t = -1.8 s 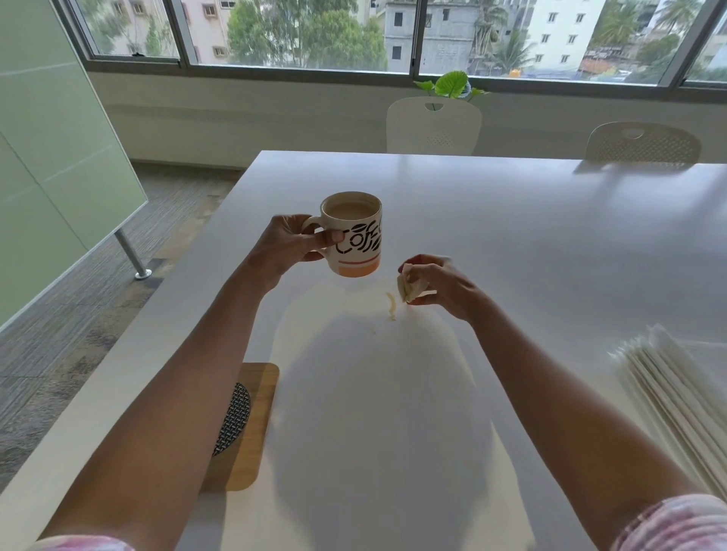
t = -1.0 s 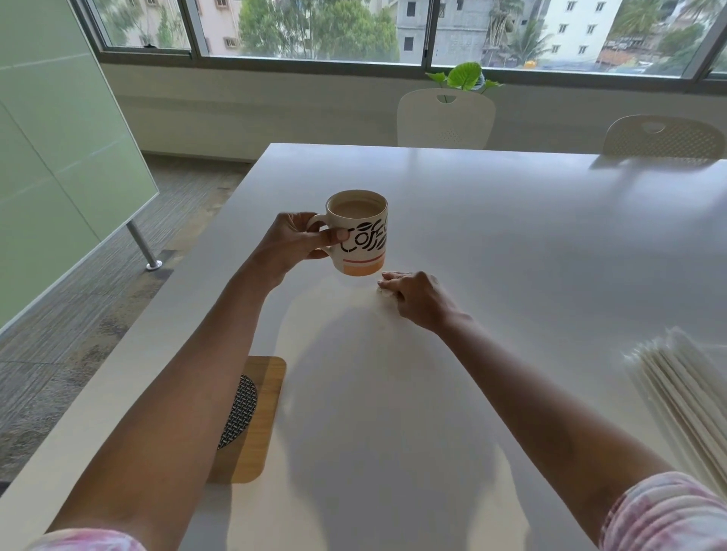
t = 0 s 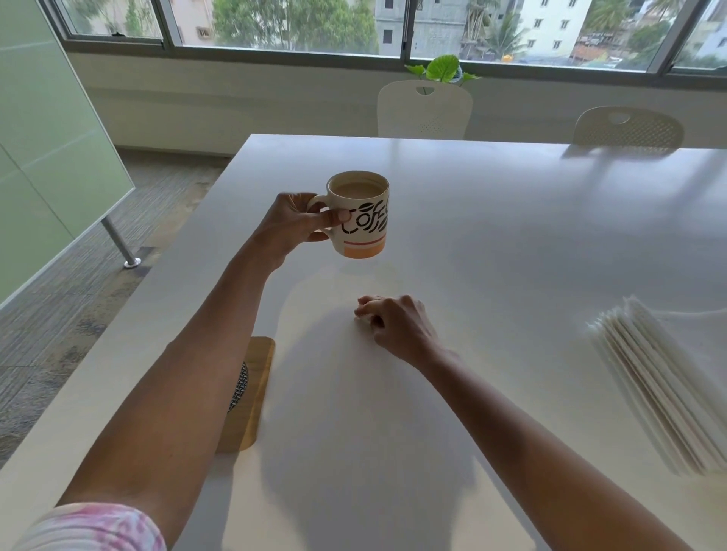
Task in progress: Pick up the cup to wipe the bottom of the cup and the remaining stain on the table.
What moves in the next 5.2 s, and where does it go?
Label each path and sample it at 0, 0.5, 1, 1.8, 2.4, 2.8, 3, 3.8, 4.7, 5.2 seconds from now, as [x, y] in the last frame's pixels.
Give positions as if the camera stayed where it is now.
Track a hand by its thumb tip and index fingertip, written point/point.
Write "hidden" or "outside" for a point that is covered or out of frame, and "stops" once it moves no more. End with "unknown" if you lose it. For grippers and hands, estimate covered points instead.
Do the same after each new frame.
cream and orange coffee mug: [358, 215] [347, 211] [344, 212] [355, 211] [346, 210] [348, 211] [349, 212] [360, 213] [371, 221] [369, 224]
crumpled stained tissue: [366, 320] [396, 265] [352, 276] [386, 315] [386, 264] [379, 271] [380, 277] [378, 302] [388, 267] [387, 270]
left hand: [346, 216]/[340, 216] [334, 214]/[325, 214] [332, 214]/[326, 212] [341, 214]/[333, 215] [332, 211]/[324, 211] [332, 213]/[324, 213] [335, 214]/[327, 215] [348, 216]/[335, 219] [357, 223]/[348, 225] [356, 227]/[345, 231]
right hand: [381, 320]/[358, 313] [399, 269]/[391, 260] [366, 280]/[343, 269] [381, 319]/[370, 315] [385, 259]/[382, 255] [388, 267]/[382, 264] [388, 282]/[376, 268] [399, 319]/[375, 297] [393, 263]/[381, 244] [395, 270]/[385, 251]

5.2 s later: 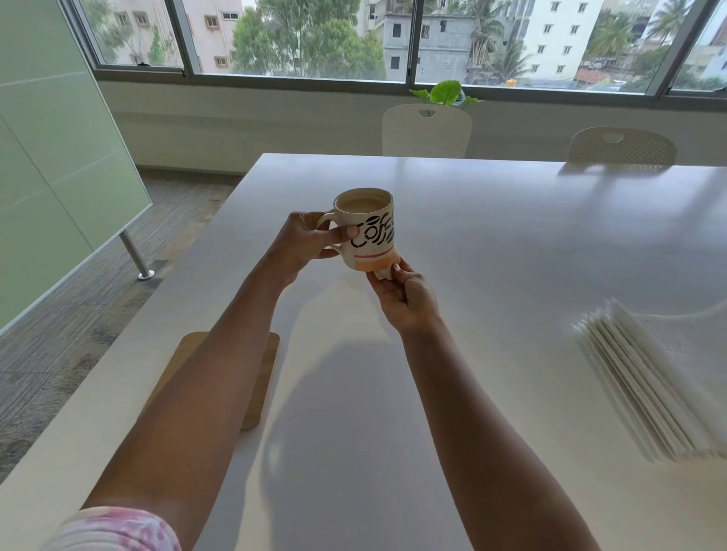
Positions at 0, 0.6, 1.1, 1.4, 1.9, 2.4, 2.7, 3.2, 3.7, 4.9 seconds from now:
cream and orange coffee mug: [366, 229] [361, 230] [356, 228] [362, 224] [353, 221] [350, 220] [343, 221] [342, 223] [352, 224] [358, 222]
crumpled stained tissue: [383, 273] [354, 281] [381, 280] [379, 268] [367, 267] [338, 267] [354, 272] [370, 283] [373, 266] [371, 270]
left hand: [354, 232]/[344, 237] [350, 234]/[340, 237] [346, 231]/[335, 235] [349, 228]/[333, 234] [343, 227]/[329, 232] [340, 223]/[328, 229] [332, 224]/[321, 229] [333, 228]/[318, 234] [342, 229]/[328, 234] [347, 225]/[326, 234]
right hand: [390, 273]/[381, 256] [358, 287]/[353, 268] [387, 286]/[386, 268] [386, 264]/[388, 245] [365, 265]/[364, 239] [349, 273]/[342, 253] [363, 282]/[351, 261] [377, 287]/[370, 270] [376, 278]/[373, 260] [384, 250]/[369, 257]

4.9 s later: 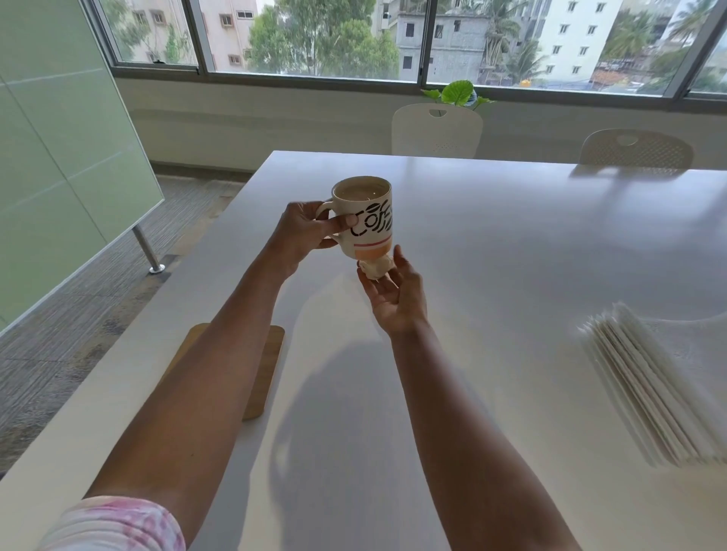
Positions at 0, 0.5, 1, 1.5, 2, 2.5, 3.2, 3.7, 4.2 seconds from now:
crumpled stained tissue: [376, 266] [376, 267] [375, 267] [368, 272] [358, 273] [354, 269] [348, 262] [353, 272] [369, 276]
right hand: [390, 247]/[374, 254] [389, 237]/[375, 238] [383, 244]/[375, 250] [377, 267]/[374, 261] [361, 277]/[363, 265] [375, 265]/[387, 240] [364, 270]/[357, 251] [369, 257]/[356, 257] [370, 266]/[365, 265]

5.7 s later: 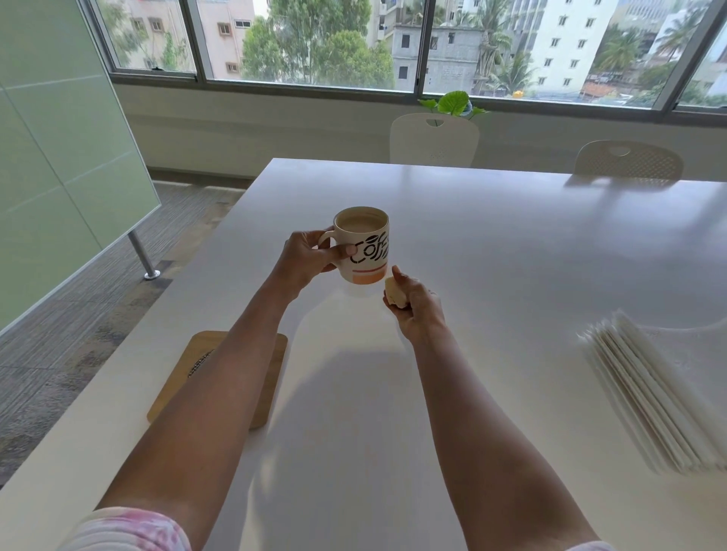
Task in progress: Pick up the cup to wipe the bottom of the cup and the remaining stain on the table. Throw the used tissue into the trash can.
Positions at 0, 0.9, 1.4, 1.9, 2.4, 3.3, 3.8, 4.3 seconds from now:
cream and orange coffee mug: [362, 244] [366, 268] [366, 272] stops
crumpled stained tissue: [395, 292] [424, 279] [419, 280] [416, 281] [414, 284] [386, 308] [320, 338] [184, 383]
left hand: [352, 251]/[342, 252] [353, 276]/[336, 282] [353, 284]/[338, 289] [354, 283]/[347, 280] [353, 281]/[342, 258] [346, 293]/[334, 285] [325, 342]/[318, 325] [191, 391]/[182, 368]
right hand: [390, 272]/[394, 281] [428, 269]/[429, 270] [423, 270]/[423, 271] [418, 272]/[419, 272] [418, 280]/[418, 276] [393, 313]/[393, 299] [329, 345]/[324, 326] [201, 391]/[190, 367]

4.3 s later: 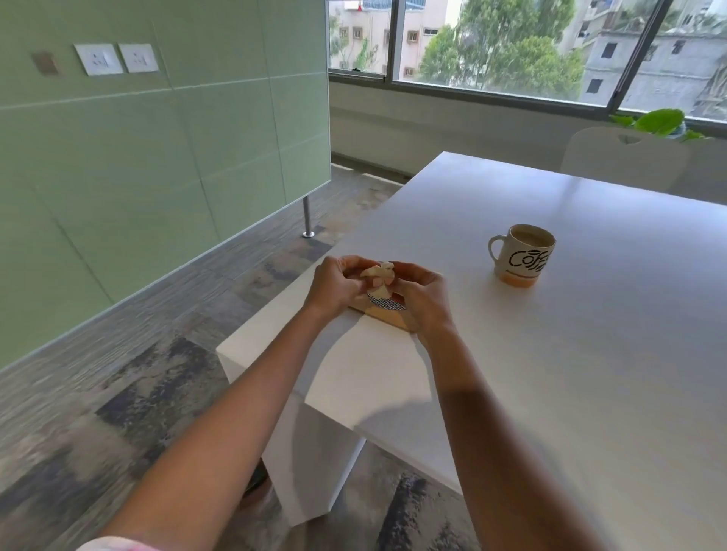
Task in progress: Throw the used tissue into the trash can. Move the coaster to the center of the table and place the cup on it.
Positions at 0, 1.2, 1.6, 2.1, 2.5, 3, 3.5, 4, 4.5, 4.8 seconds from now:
crumpled stained tissue: [378, 278] [157, 314] [169, 358] [182, 375] hidden hidden hidden hidden hidden hidden
left hand: [381, 285]/[378, 269] [159, 317]/[160, 305] [168, 362]/[170, 351] [175, 377]/[179, 366] [177, 385]/[179, 376] [174, 362]/[171, 348] [162, 318]/[165, 302] [216, 271]/[222, 253] [327, 287]/[334, 266] [373, 299]/[370, 276]
right hand: [388, 286]/[385, 269] [167, 319]/[159, 304] [182, 359]/[171, 350] [192, 369]/[187, 363] [189, 374]/[187, 372] [179, 357]/[184, 350] [162, 314]/[174, 304] [217, 268]/[233, 257] [333, 285]/[349, 281] [386, 301]/[403, 298]

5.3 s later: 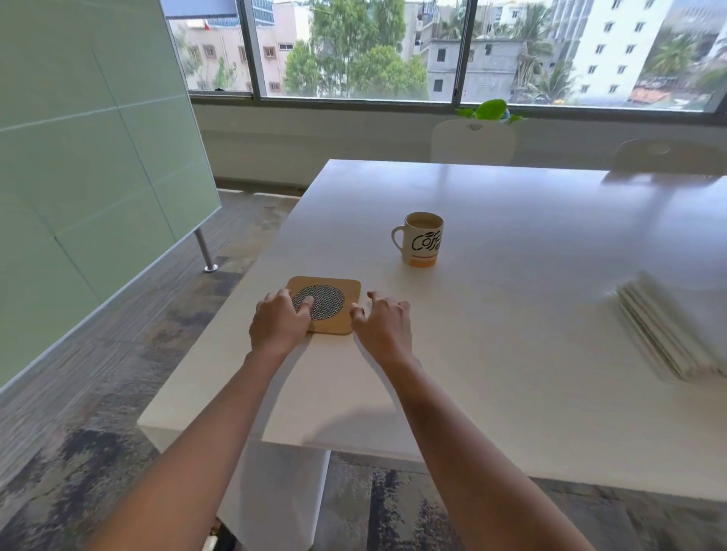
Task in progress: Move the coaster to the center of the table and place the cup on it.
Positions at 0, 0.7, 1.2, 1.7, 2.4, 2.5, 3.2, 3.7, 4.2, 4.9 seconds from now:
square wooden coaster with mesh center: [320, 302] [330, 302] [372, 306] [445, 320] [472, 325] stops
left hand: [308, 297]/[287, 297] [308, 290]/[294, 302] [342, 306]/[341, 309] [409, 315]/[405, 309] [438, 322]/[433, 317] [439, 324]/[435, 318] [438, 326]/[430, 316] [427, 294]/[409, 285] [419, 255]/[387, 228] [420, 247]/[406, 226]
right hand: [357, 303]/[372, 296] [347, 302]/[360, 294] [410, 302]/[410, 303] [484, 318]/[485, 315] [520, 327]/[513, 322] [521, 327]/[514, 323] [520, 327]/[514, 326] [519, 305]/[518, 308] [466, 257]/[471, 248] [439, 248]/[439, 224]

